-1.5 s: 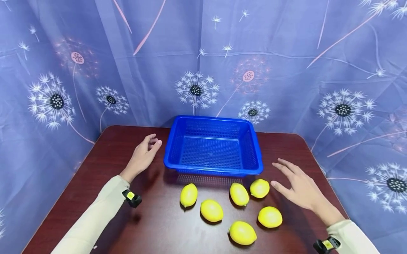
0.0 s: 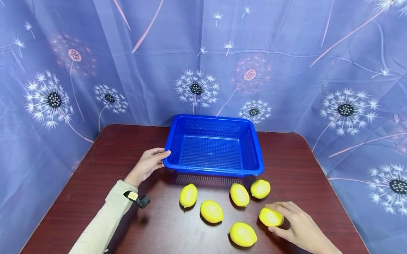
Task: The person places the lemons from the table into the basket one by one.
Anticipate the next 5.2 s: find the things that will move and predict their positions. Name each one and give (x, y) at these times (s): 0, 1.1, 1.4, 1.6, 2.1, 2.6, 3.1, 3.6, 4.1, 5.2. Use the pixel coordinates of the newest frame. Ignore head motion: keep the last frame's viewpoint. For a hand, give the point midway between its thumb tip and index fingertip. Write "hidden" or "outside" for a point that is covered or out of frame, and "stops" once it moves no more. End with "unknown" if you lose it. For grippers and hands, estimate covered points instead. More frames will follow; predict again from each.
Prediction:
yellow lemon: (271, 217) (257, 152) (246, 139) (240, 135) (230, 135) (227, 140) stops
right hand: (269, 218) (257, 153) (245, 139) (240, 135) (230, 136) (228, 141) (226, 139) (234, 136) (242, 174) (237, 235)

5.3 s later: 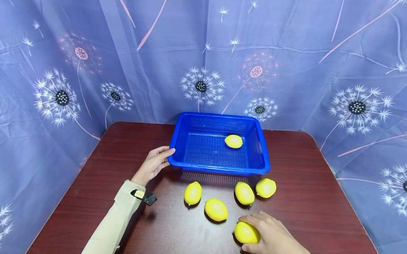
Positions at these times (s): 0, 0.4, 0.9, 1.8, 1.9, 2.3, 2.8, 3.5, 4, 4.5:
yellow lemon: (247, 233) (247, 233) (252, 224) (251, 165) (249, 160) (239, 143) (226, 136) (218, 134) (215, 138) (214, 136)
right hand: (242, 234) (242, 233) (247, 225) (248, 167) (246, 162) (237, 144) (225, 137) (218, 135) (215, 138) (217, 132)

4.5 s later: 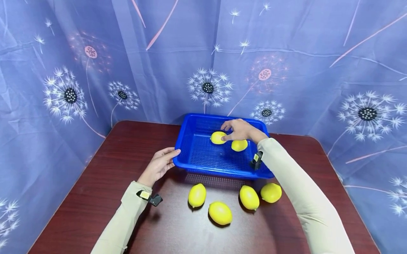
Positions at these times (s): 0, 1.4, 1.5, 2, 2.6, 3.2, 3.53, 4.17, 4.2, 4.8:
yellow lemon: (271, 193) (271, 193) (271, 193) (272, 192) (272, 192) (275, 193) (277, 194) (280, 187) (280, 186) (270, 165)
right hand: (223, 134) (276, 186) (278, 190) (272, 192) (270, 193) (272, 193) (275, 195) (278, 189) (278, 188) (269, 166)

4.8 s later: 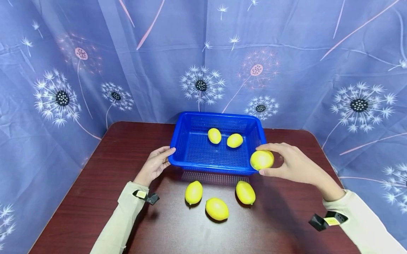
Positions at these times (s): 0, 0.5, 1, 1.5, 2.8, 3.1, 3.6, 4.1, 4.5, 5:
yellow lemon: (262, 160) (245, 142) (226, 135) (212, 131) (197, 138) stops
right hand: (261, 161) (244, 143) (224, 136) (211, 131) (196, 136) (198, 132) (207, 130) (226, 155) (239, 177) (245, 193)

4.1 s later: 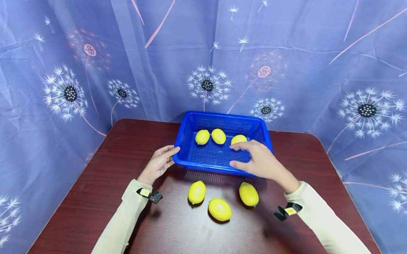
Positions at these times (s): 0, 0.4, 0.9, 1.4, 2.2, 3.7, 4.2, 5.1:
yellow lemon: (249, 194) (249, 194) (249, 194) (250, 193) (250, 193) (259, 183) (260, 157) (246, 139)
right hand: (232, 156) (245, 179) (250, 194) (250, 193) (247, 193) (258, 183) (259, 157) (245, 140)

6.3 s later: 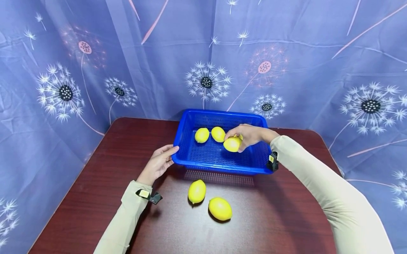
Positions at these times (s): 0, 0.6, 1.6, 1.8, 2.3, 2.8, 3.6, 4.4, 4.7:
yellow lemon: (220, 208) (220, 208) (220, 208) (220, 208) (220, 208) (220, 207) (219, 208) (224, 204) (226, 197)
right hand: (234, 147) (233, 150) (233, 153) (230, 166) (221, 194) (213, 204) (215, 210) (219, 206) (221, 199)

